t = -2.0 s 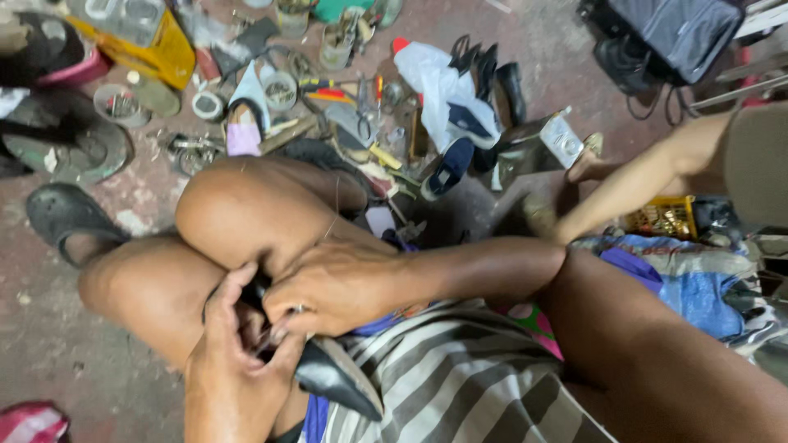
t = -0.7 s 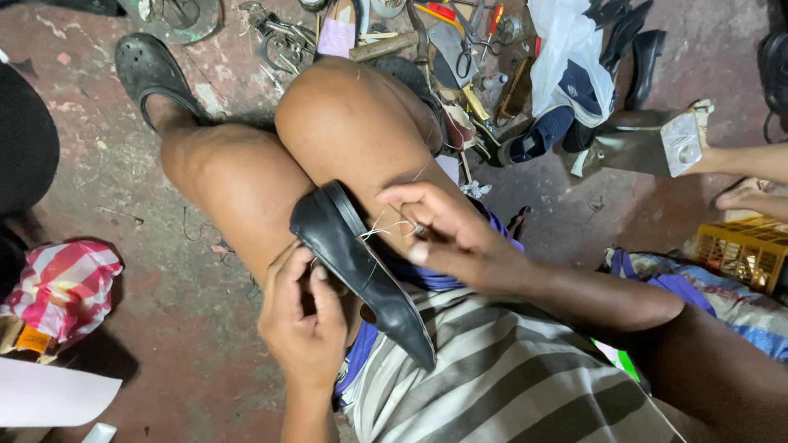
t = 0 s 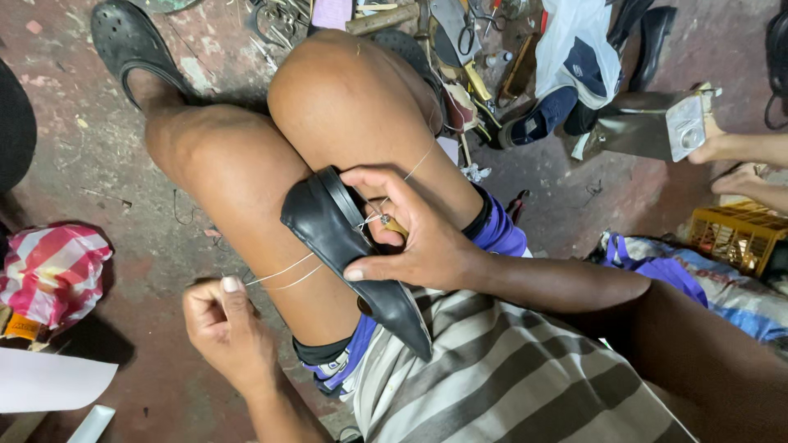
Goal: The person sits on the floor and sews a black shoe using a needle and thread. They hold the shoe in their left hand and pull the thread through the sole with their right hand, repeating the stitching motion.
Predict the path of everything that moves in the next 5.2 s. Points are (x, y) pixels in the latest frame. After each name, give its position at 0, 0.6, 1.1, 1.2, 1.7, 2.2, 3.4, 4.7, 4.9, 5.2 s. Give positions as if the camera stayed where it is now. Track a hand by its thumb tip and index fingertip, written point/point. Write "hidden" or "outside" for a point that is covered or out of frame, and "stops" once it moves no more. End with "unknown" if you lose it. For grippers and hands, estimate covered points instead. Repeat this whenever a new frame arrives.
black leather shoe: (353, 258) (352, 260) (350, 261) (350, 261) (357, 263) (320, 286) (295, 267) (241, 244) (232, 238) (276, 237)
stitching awl with yellow handle: (389, 223) (421, 216) (445, 166) (437, 170) (409, 169) (368, 212) (372, 95) (348, 206) (342, 193) (332, 184)
white sewing thread: (286, 271) (374, 222) (396, 194) (396, 187) (383, 205) (398, 170) (346, 258) (317, 223) (305, 224) (316, 224)
left hand: (227, 281)/(226, 304) (337, 251)/(329, 246) (329, 261)/(315, 249) (336, 254)/(323, 236) (327, 247)/(323, 257) (312, 283)/(301, 262) (249, 260)/(258, 248) (149, 241)/(175, 165) (156, 230)/(178, 173) (222, 228)/(207, 175)
right hand: (353, 276)/(345, 181) (395, 264)/(384, 164) (427, 169)/(413, 180) (420, 159)/(415, 183) (387, 174)/(401, 194) (350, 218)/(357, 239) (395, 113)/(372, 93) (363, 211)/(339, 188) (360, 202)/(334, 183) (362, 191)/(331, 175)

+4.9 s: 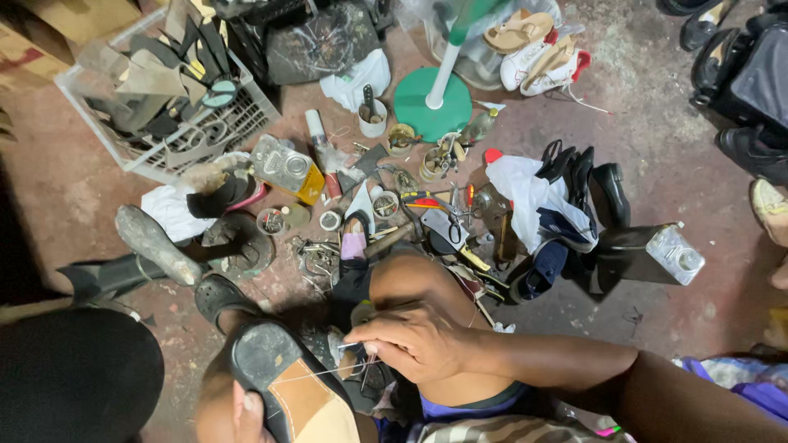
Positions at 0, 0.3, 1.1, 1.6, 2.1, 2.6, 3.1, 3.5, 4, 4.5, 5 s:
black leather shoe: (295, 394) (328, 387) (342, 367) (340, 371) (345, 379) (364, 377) (368, 380) (378, 376) (366, 380) stops
stitching awl with yellow handle: (359, 343) (351, 339) (343, 353) (353, 357) (356, 363) (386, 351) (386, 350) (385, 351) (399, 336) (395, 334) (387, 338)
white sewing thread: (320, 373) (326, 372) (309, 399) (309, 399) (309, 399) hidden hidden hidden hidden (292, 428) (310, 406)
left hand: (247, 396)/(261, 352) (288, 387)/(279, 349) (304, 363)/(302, 325) (311, 369)/(306, 336) (319, 376)/(317, 348) (354, 383)/(352, 359) (367, 390)/(350, 359) (371, 384)/(356, 362) (345, 396)/(344, 395) (309, 419)/(292, 407) (308, 406)/(321, 404)
right hand: (373, 346)/(353, 338) (372, 338)/(350, 332) (369, 358)/(338, 351) (375, 356)/(341, 349) (376, 360)/(346, 355) (398, 351)/(380, 350) (394, 350)/(387, 346) (389, 357)/(391, 349) (389, 350)/(381, 350) (388, 345)/(380, 345) (382, 351)/(380, 350)

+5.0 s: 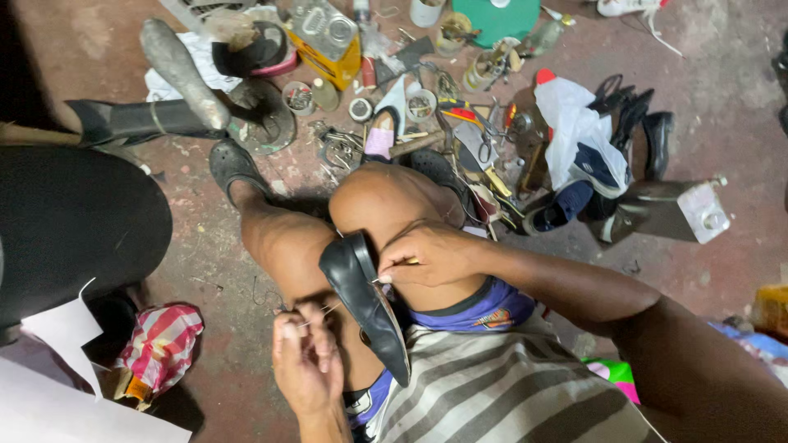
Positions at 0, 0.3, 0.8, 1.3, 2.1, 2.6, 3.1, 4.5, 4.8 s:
black leather shoe: (364, 303) (366, 302) (364, 300) (365, 298) (363, 296) (355, 285) (359, 298) (370, 297) (366, 299)
stitching awl with yellow handle: (396, 267) (400, 264) (403, 264) (388, 275) (406, 250) (418, 266) (385, 292) hidden hidden
white sewing thread: (323, 313) (318, 297) hidden hidden (375, 265) (390, 277) (363, 291) (387, 256) (442, 227)
left hand: (305, 318)/(318, 318) (351, 313)/(347, 305) (348, 297)/(351, 295) (347, 299)/(352, 297) (350, 301)/(333, 282) (395, 288)/(384, 287) (353, 307)/(348, 296) (401, 306)/(346, 240) (370, 295)/(341, 258)
right hand: (389, 278)/(387, 278) (389, 281)/(385, 282) (390, 278)/(384, 279) (396, 282)/(398, 271) (401, 270)/(420, 247) (413, 289)/(428, 268) (390, 307)/(396, 297) (415, 244)/(421, 240) (569, 151)/(570, 150)

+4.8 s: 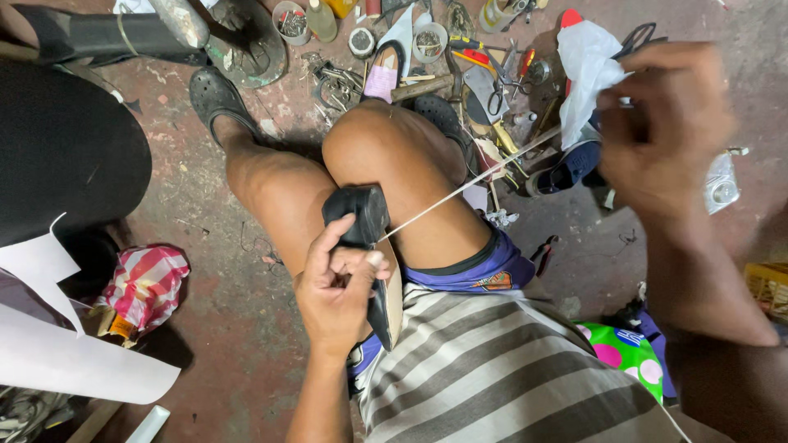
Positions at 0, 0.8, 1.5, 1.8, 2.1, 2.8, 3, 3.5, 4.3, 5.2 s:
stitching awl with yellow handle: hidden (401, 256) (422, 248) (431, 245) (440, 241) (409, 247) (408, 249) (444, 249) (419, 232) (429, 235)
white sewing thread: (462, 188) (437, 194) (429, 191) (408, 214) (402, 241) (336, 277) (321, 281) (399, 241) stops
left hand: (374, 256)/(345, 215) (400, 258)/(341, 206) (409, 260)/(349, 202) (409, 259)/(345, 201) (325, 263)/(307, 254) (317, 277)/(306, 316) (288, 277)/(285, 306) (354, 268)/(334, 242) (222, 293)/(230, 309) (340, 267)/(329, 291)
right hand: (616, 111)/(618, 111) (393, 277)/(388, 254) (553, 143)/(535, 116) (434, 248)/(418, 218) (431, 261)/(403, 215) (377, 280)/(377, 196) (376, 283)/(373, 199) (445, 286)/(427, 201) (395, 273)/(421, 239) (415, 241)/(425, 241)

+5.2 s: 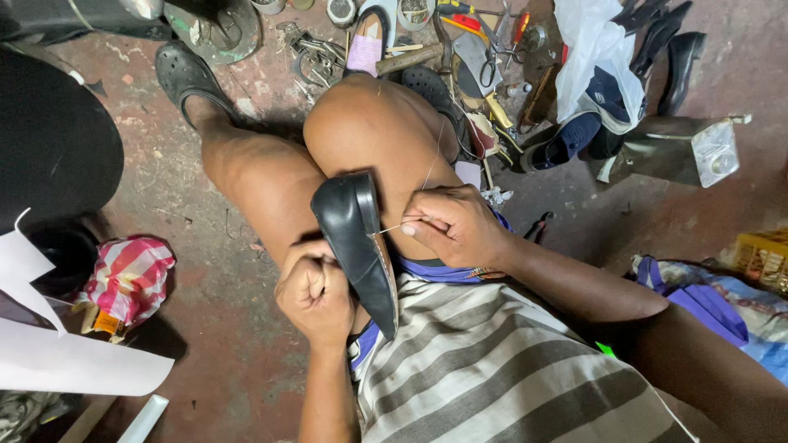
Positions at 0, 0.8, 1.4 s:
black leather shoe: (358, 249) (368, 254) (326, 254)
stitching awl with yellow handle: (421, 219) (442, 196) (473, 186)
white sewing thread: (390, 229) (403, 242) (398, 209)
left hand: (329, 256)/(318, 282) (357, 256)/(326, 272) (321, 261)/(305, 285)
right hand: (406, 226)/(417, 226) (432, 207)/(437, 220) (457, 158)/(449, 163)

